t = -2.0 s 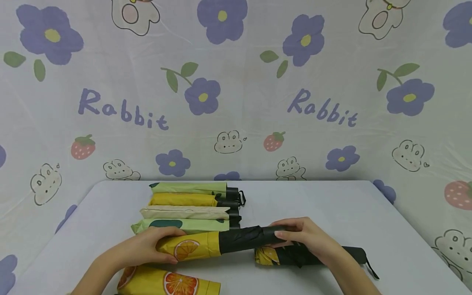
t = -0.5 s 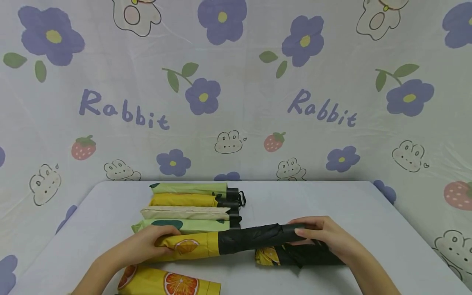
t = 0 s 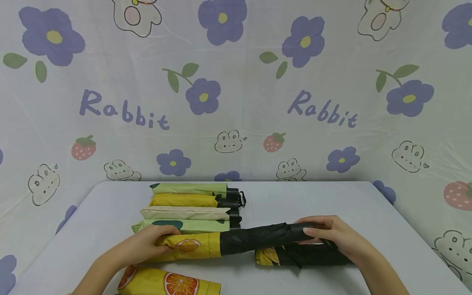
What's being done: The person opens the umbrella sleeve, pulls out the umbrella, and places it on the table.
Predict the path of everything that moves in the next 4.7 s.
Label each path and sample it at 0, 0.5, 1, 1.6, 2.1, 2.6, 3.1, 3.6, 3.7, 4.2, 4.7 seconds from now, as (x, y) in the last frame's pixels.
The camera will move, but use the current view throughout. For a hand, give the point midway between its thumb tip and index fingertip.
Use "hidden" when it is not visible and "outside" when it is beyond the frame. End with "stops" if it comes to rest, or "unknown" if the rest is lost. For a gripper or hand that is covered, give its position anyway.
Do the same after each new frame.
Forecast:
black and yellow folded umbrella: (260, 238) (273, 236) (282, 232) (297, 230) (304, 232) stops
left hand: (188, 236) (187, 235) (187, 237) (187, 238) (187, 238) (187, 237) (187, 237) (188, 238) (188, 238) (190, 232) (189, 222)
right hand: (298, 218) (309, 217) (320, 217) (334, 218) (338, 220) (337, 222) (337, 225) (340, 223) (340, 221) (338, 207) (317, 198)

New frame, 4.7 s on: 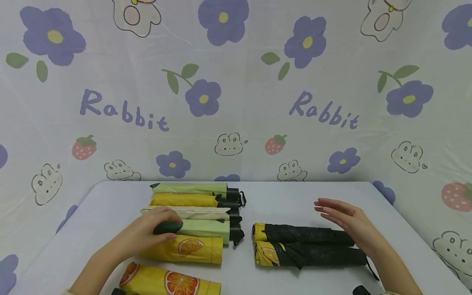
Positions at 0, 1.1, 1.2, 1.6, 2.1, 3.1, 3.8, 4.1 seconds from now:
right hand: (318, 199) (259, 207) (256, 208) (246, 213) (239, 214) (236, 224) stops

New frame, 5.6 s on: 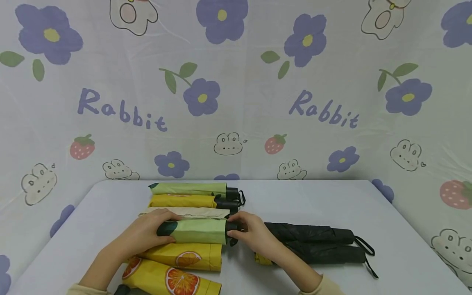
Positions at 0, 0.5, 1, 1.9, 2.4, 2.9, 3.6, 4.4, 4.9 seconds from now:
black and green folded umbrella: (192, 231) (192, 231) (198, 231) (216, 231) (229, 228) (243, 227) (262, 223) (285, 214) (297, 212)
right hand: (232, 219) (231, 217) (236, 216) (254, 213) (267, 210) (279, 209) (300, 204) (324, 200) (331, 200)

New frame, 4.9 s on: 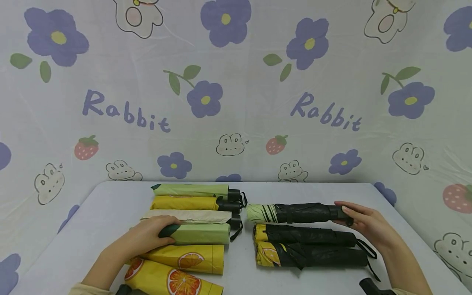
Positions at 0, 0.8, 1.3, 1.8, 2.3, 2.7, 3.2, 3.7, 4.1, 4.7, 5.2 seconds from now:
left hand: (190, 225) (190, 224) (191, 225) (191, 225) (190, 225) (190, 224) (188, 213) stops
right hand: (332, 201) (332, 204) (329, 204) (330, 207) (330, 207) (332, 203) (325, 194) (305, 186) (284, 187) (249, 198) (238, 209)

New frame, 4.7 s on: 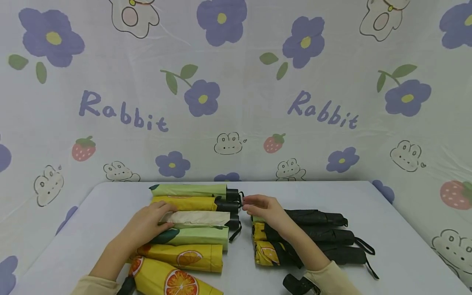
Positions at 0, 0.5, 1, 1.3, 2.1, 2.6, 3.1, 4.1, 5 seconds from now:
black and pale green folded umbrella: (195, 218) (195, 218) (195, 219) (196, 218) (195, 217) (196, 218) (199, 218) (220, 215) (232, 214)
left hand: (186, 211) (185, 212) (185, 211) (186, 210) (185, 211) (186, 211) (186, 212) (184, 212) (176, 211)
right hand: (247, 198) (237, 208) (236, 215) (235, 214) (232, 210) (231, 207) (235, 206) (253, 202) (265, 200)

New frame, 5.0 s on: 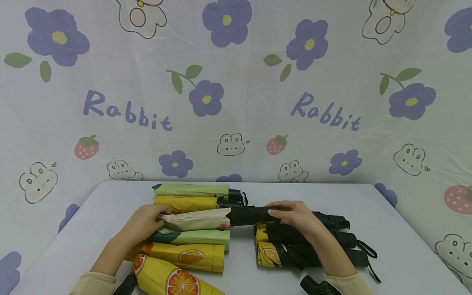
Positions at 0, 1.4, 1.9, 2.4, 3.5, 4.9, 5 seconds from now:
black and pale green folded umbrella: (235, 216) (266, 209) (277, 203) (288, 200) (296, 203) stops
right hand: (268, 202) (299, 194) (312, 190) (322, 190) (324, 192) (330, 204) (330, 204)

